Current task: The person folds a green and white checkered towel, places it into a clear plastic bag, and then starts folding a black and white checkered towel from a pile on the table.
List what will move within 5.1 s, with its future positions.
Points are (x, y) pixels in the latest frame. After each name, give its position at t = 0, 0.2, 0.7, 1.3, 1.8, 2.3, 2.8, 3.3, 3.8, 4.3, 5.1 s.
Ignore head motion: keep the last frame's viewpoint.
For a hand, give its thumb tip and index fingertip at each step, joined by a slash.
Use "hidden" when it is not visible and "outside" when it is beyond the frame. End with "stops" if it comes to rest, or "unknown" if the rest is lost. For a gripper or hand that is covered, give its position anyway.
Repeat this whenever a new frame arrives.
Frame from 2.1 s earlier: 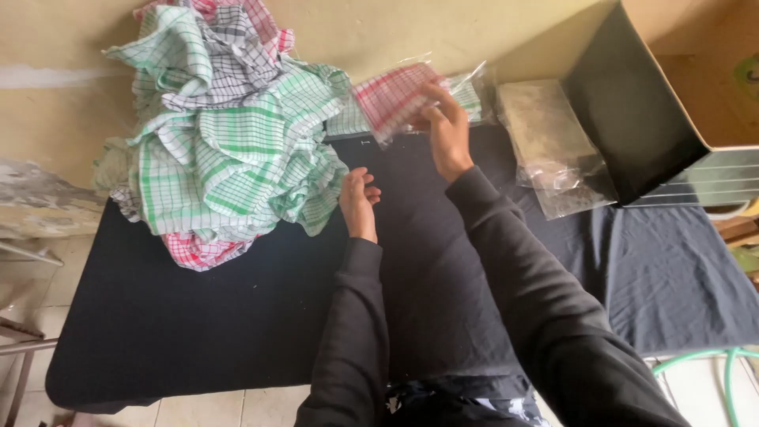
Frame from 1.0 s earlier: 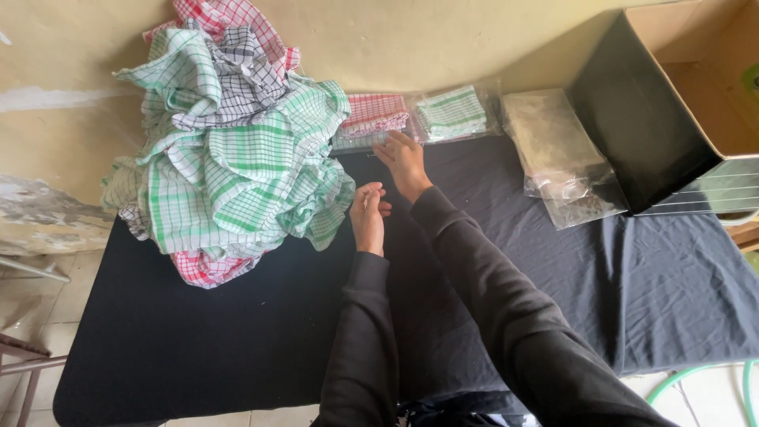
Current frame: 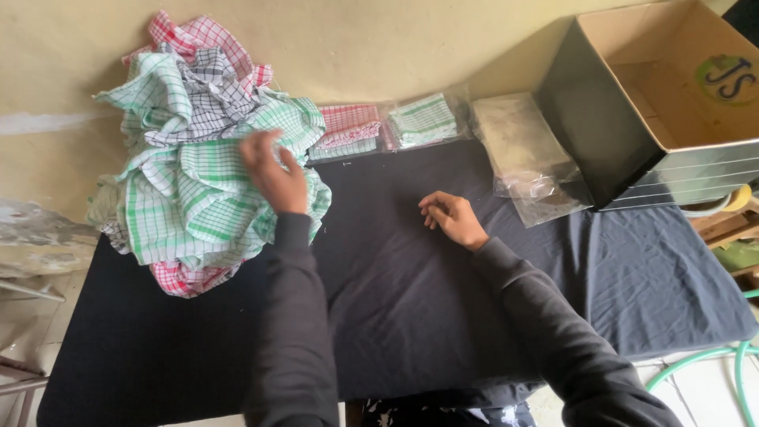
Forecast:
green and white checkered towel: (152, 90) (152, 90) (99, 103) (426, 199) (438, 213) (395, 202) (402, 196) (397, 196) (404, 253) (408, 217) (405, 211)
left hand: (279, 147)/(279, 129) (205, 105)/(172, 101) (38, 88)/(26, 68) (419, 224)/(424, 223) (415, 212)/(409, 209) (352, 181)/(354, 184) (335, 189)/(331, 186) (301, 184)/(302, 180) (354, 225)/(350, 214) (338, 208)/(331, 202) (340, 209)/(338, 208)
right hand: (432, 209)/(422, 208) (433, 206)/(421, 206) (433, 206)/(422, 208) (455, 191)/(429, 171) (448, 183)/(442, 194) (450, 191)/(449, 188) (490, 165)/(489, 162) (494, 187)/(491, 196) (463, 251)/(455, 228) (501, 179)/(494, 175) (465, 235)/(465, 227)

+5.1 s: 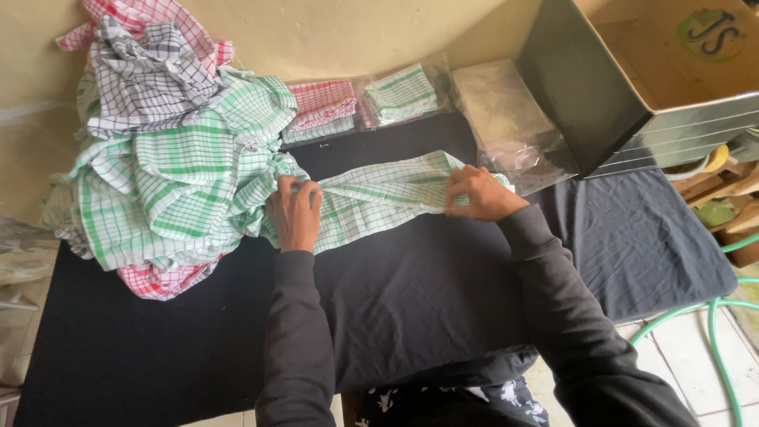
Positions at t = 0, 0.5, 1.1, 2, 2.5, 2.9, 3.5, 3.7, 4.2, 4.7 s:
green and white checkered towel: (385, 195) (396, 230) (400, 232) (390, 221) (389, 222) (392, 224) (392, 229) (393, 232) (405, 234) (419, 220)
left hand: (317, 197)/(315, 196) (296, 244)/(311, 252) (308, 211)/(284, 206) (281, 205)/(280, 178) (294, 227)/(274, 192) (305, 278)/(295, 238) (292, 296)/(301, 279) (291, 306)/(301, 283) (303, 293)/(302, 277) (284, 176)/(282, 163)
right hand: (448, 216)/(448, 207) (498, 202)/(484, 210) (470, 178)/(471, 168) (496, 150)/(495, 142) (489, 210)/(504, 187) (512, 231)/(509, 203) (515, 257)/(513, 235) (528, 246)/(524, 241) (542, 269)/(531, 262) (469, 198)/(452, 176)

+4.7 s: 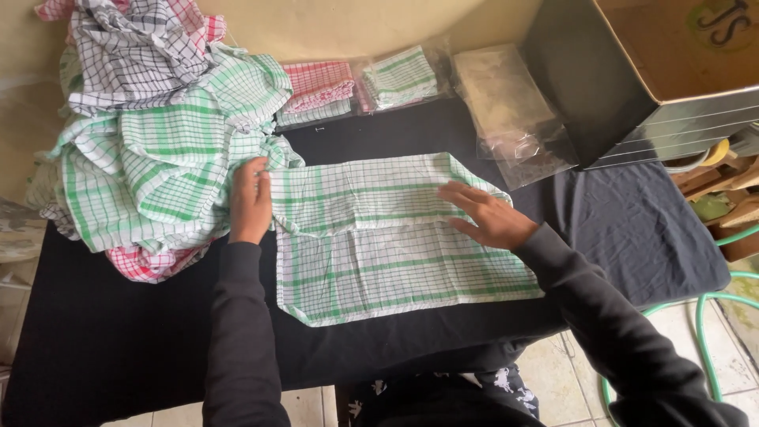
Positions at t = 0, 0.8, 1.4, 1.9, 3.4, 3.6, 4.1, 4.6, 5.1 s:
green and white checkered towel: (397, 236) (399, 228) (402, 222) (396, 219) (397, 224) (397, 224) (397, 224) (393, 223) (390, 224)
left hand: (264, 175)/(264, 160) (240, 206)/(246, 185) (320, 164)/(311, 151) (289, 164)/(275, 158) (296, 219)/(292, 212) (328, 180)/(337, 165) (330, 203)/(304, 176) (332, 294)/(327, 272) (290, 309)/(286, 312)
right hand: (453, 221)/(439, 195) (475, 178)/(471, 162) (496, 148)/(496, 140) (489, 136)/(489, 132) (493, 190)/(489, 182) (443, 182)/(431, 167) (451, 170)/(451, 140) (468, 212)/(466, 189) (516, 269)/(518, 262)

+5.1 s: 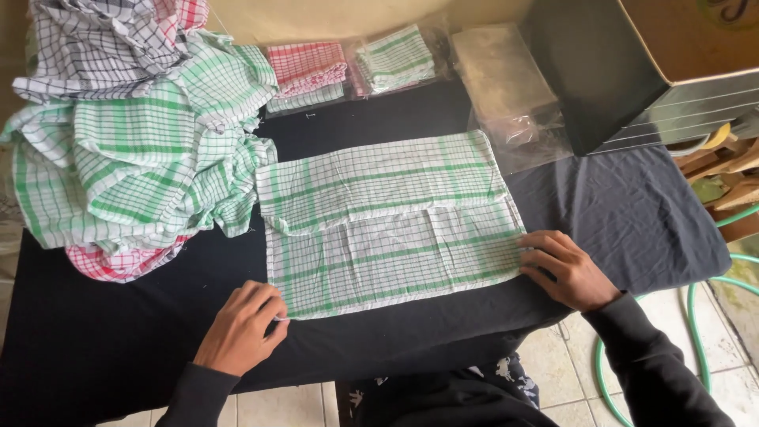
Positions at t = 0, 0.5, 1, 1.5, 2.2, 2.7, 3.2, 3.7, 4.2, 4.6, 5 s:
green and white checkered towel: (389, 223) (387, 205) (384, 188) (381, 183) stops
left hand: (282, 316)/(278, 320) (287, 235)/(282, 241) (260, 183)/(258, 182) (259, 175)/(253, 177) (266, 171)/(257, 172) (258, 169)/(253, 173) (262, 165)/(252, 163) (331, 172)/(325, 163) (329, 167)/(324, 167) (327, 155)/(323, 149) (360, 179)/(363, 162)
right hand: (520, 269)/(523, 261) (523, 210)/(529, 210) (495, 151)/(498, 143) (486, 148)/(487, 139) (475, 146)/(480, 136) (480, 132)/(481, 135) (477, 134)/(496, 134) (431, 151)/(434, 141) (435, 145)/(437, 142) (436, 138)/(437, 135) (400, 180)/(389, 155)

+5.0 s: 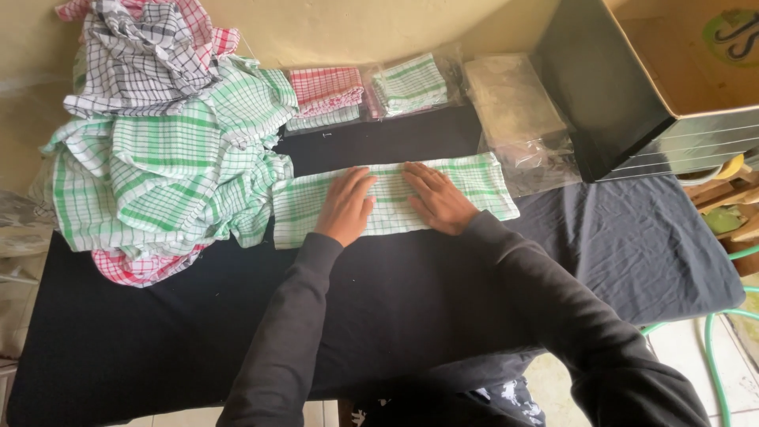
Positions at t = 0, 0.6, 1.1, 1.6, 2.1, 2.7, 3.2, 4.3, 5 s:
green and white checkered towel: (391, 199) (390, 200) (389, 201) (391, 200) (392, 199) (391, 202) (425, 195) (428, 196) (437, 194)
left hand: (371, 197)/(375, 180) (318, 226)/(302, 200) (383, 204)/(377, 180) (337, 193)/(323, 172) (318, 190)/(304, 183) (300, 169)/(287, 151) (376, 152)/(374, 133) (375, 232)/(379, 213) (391, 229)/(378, 213)
right hand: (410, 199)/(401, 174) (458, 183)/(457, 154) (395, 212)/(389, 183) (457, 187)/(458, 158) (458, 186)/(460, 160) (446, 194)/(441, 171) (385, 178)/(381, 172) (437, 170)/(447, 170) (467, 164)/(479, 160)

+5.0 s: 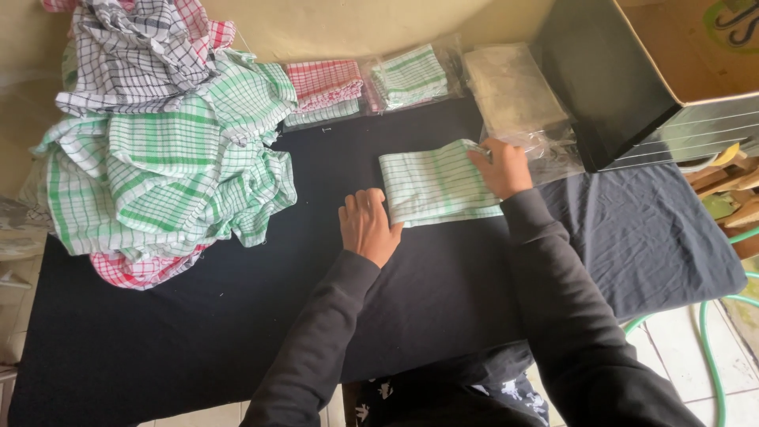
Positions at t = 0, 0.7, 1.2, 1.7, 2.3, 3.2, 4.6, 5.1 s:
green and white checkered towel: (439, 185) (434, 186) (429, 191) (428, 193) (424, 192) (428, 190) (448, 177) (457, 184)
left hand: (394, 221)/(381, 205) (381, 221)/(375, 224) (384, 243)/(367, 243) (387, 172)/(400, 162) (400, 191)/(382, 160) (381, 176)/(359, 145) (431, 218)/(434, 197) (437, 221)/(436, 204)
right hand: (468, 154)/(480, 150) (468, 166)/(482, 158) (471, 171)/(481, 165) (463, 167)/(454, 161) (447, 182)/(448, 152) (387, 250)/(372, 222) (454, 165)/(458, 159) (468, 177)/(483, 173)

